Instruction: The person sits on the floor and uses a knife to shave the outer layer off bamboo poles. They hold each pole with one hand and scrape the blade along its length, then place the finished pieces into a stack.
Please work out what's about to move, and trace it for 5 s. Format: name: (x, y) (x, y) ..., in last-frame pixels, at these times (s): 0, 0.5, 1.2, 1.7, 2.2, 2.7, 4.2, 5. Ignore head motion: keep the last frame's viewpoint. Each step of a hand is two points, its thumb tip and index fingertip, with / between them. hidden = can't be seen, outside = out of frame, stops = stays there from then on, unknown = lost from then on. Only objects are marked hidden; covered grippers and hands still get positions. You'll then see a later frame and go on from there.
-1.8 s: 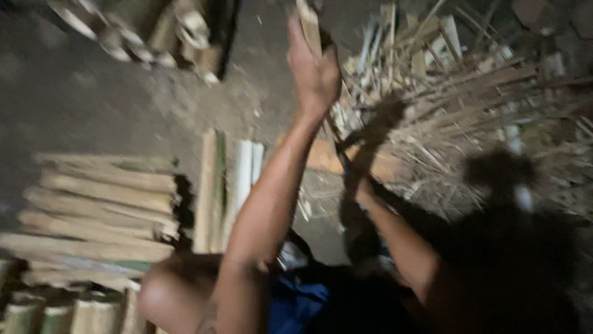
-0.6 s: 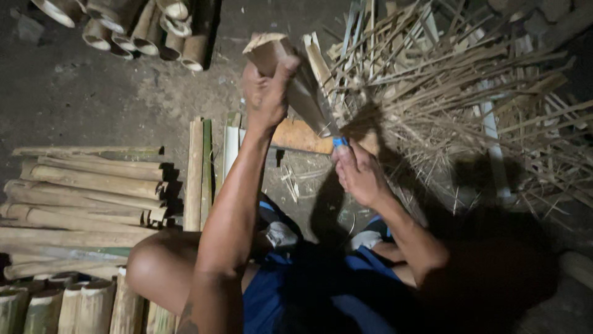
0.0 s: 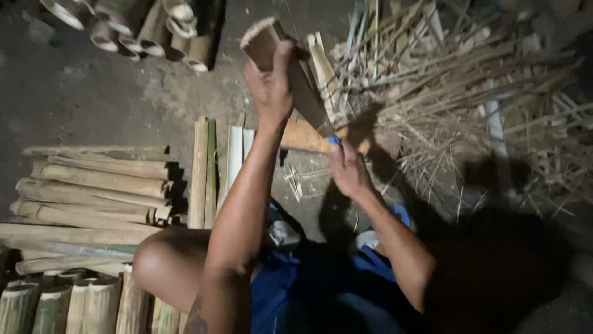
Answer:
blue-handled machete knife: (324, 116) (341, 150) (318, 127) (336, 156) (327, 146) (340, 160) stops
split tan bamboo slat: (295, 82) (279, 94) (293, 92) (279, 91) (282, 87) (274, 74) (276, 104) (286, 84)
left hand: (285, 51)/(290, 51) (254, 62)/(257, 59) (299, 67)/(252, 46) (273, 62)/(242, 40) (281, 61)/(231, 32) (293, 92)/(277, 76) (252, 53)/(260, 65) (284, 62)/(259, 51)
right hand: (339, 154)/(337, 156) (345, 167)/(348, 168) (330, 155)/(325, 166) (341, 174)/(343, 184) (338, 170)/(338, 176) (345, 174)/(345, 191) (340, 166)/(346, 168) (344, 172)/(345, 186)

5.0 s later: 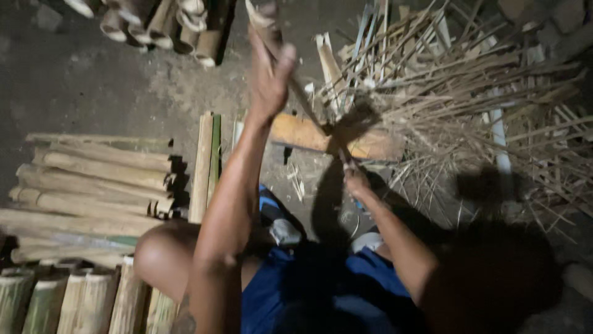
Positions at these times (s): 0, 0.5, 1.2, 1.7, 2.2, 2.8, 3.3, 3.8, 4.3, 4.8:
blue-handled machete knife: (341, 153) (325, 127) (313, 110) (335, 141) (317, 136) (221, 171) (200, 193) (209, 205) (208, 182) (297, 110)
split tan bamboo slat: (289, 74) (290, 72) (280, 64) (274, 74) (224, 71) (112, 143) (78, 213) (96, 199) stops
split tan bamboo slat: (201, 169) (201, 169) (201, 169) (201, 169) (201, 169) (201, 169) (201, 169) (204, 200) (152, 136) (264, 67)
left hand: (288, 51)/(261, 38) (303, 53)/(257, 18) (281, 33)/(239, 19) (267, 46)/(224, 44) (228, 77)/(205, 70) (162, 174)/(131, 180) (130, 208)/(98, 233) (204, 224)/(190, 221) (185, 187)/(169, 192) (279, 109)/(249, 83)
right hand: (345, 166)/(346, 180) (336, 154)/(335, 160) (326, 142)/(327, 144) (341, 163)/(339, 176) (328, 163)/(330, 178) (246, 185)/(256, 196) (226, 204)/(237, 211) (236, 225)/(244, 225) (227, 209)/(236, 203) (306, 160)/(309, 150)

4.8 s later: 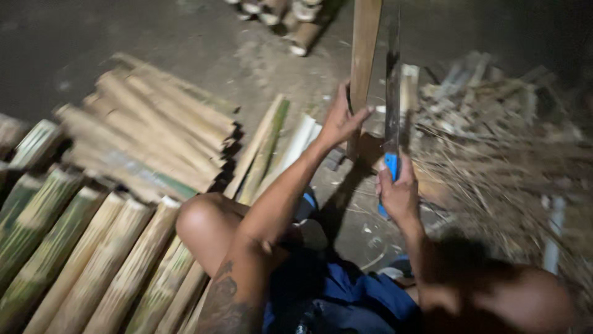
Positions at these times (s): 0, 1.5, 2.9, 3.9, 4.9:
blue-handled machete knife: (392, 116) (592, 146) (572, 118) (414, 167) (411, 164)
split tan bamboo slat: (362, 70) (471, 145) hidden (434, 140) (461, 92)
left hand: (371, 110)/(353, 77) (490, 177)/(516, 122) unknown
right hand: (381, 163)/(384, 156) (553, 211)/(574, 183) (550, 191)/(564, 182) (418, 188)/(429, 179) (412, 170)/(416, 166)

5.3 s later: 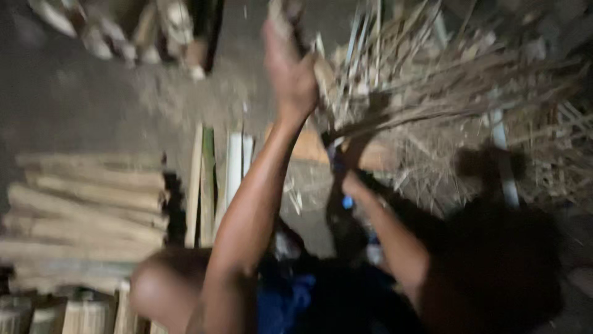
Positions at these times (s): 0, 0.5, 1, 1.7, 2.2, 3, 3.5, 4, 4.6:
blue-handled machete knife: (332, 148) (326, 139) (327, 133) (386, 140) (330, 122) (332, 148) (314, 126) (332, 148) (330, 141)
split tan bamboo slat: (301, 60) (299, 53) (305, 57) (296, 78) (295, 92) (284, 96) (284, 85) (281, 91) (279, 85)
left hand: (311, 38)/(291, 2) (308, 39)/(289, 5) (311, 42)/(282, 7) (275, 27)/(254, 2) (300, 74)/(291, 60) (279, 64)/(275, 55) (279, 60)/(278, 57) (290, 74)/(244, 42) (291, 66)/(241, 40)
right hand: (330, 170)/(334, 163) (332, 152)/(338, 144) (336, 161)/(342, 147) (373, 174)/(381, 169) (344, 168)/(340, 170) (344, 169)/(347, 167) (330, 165)/(332, 158) (341, 165)/(346, 164) (335, 168)/(339, 169)

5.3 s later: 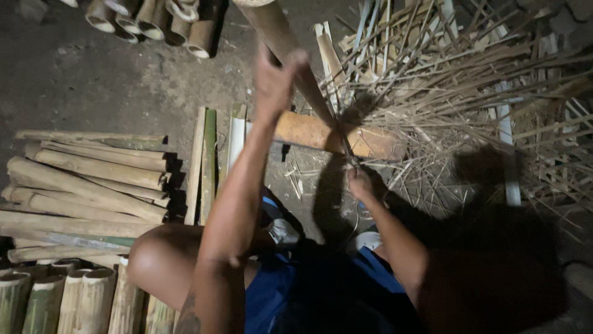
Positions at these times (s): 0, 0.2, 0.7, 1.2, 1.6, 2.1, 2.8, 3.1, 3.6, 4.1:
blue-handled machete knife: (345, 144) (345, 143) (345, 155) (335, 130) (340, 144) (333, 135) (324, 128) (329, 132) (337, 144) (340, 151)
split tan bamboo slat: (292, 58) (275, 59) (295, 50) (297, 71) (283, 84) (286, 85) (290, 66) (290, 68) (280, 67) (265, 63)
left hand: (305, 68)/(286, 41) (312, 93)/(303, 83) (313, 79)/(306, 63) (291, 32)/(292, 21) (259, 39)/(262, 40) (267, 45)/(274, 52) (309, 51)/(262, 3) (303, 43)/(253, 7) (275, 28)/(229, 15) (272, 73)/(259, 68)
right hand: (349, 164)/(349, 176) (350, 167)/(350, 184) (346, 169)/(344, 184) (342, 157)/(345, 156) (340, 155)/(345, 157) (338, 163)/(341, 162) (333, 162)/(338, 155) (339, 157)/(348, 152) (341, 163)/(346, 164) (343, 172)/(343, 186)

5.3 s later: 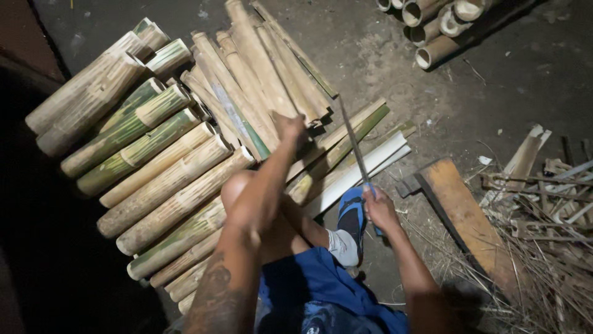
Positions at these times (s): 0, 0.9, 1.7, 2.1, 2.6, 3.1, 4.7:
blue-handled machete knife: (359, 162) (377, 165) (586, 245) outside outside outside outside
split tan bamboo slat: (262, 63) (282, 76) stops
bamboo slat with white inside: (357, 172) (364, 168) (573, 179) outside outside outside outside
left hand: (301, 116)/(269, 113) (341, 181)/(339, 177) (534, 188)/(531, 139) outside outside outside outside
right hand: (366, 186)/(365, 199) (372, 202)/(377, 210) (528, 282)/(526, 277) outside outside outside outside

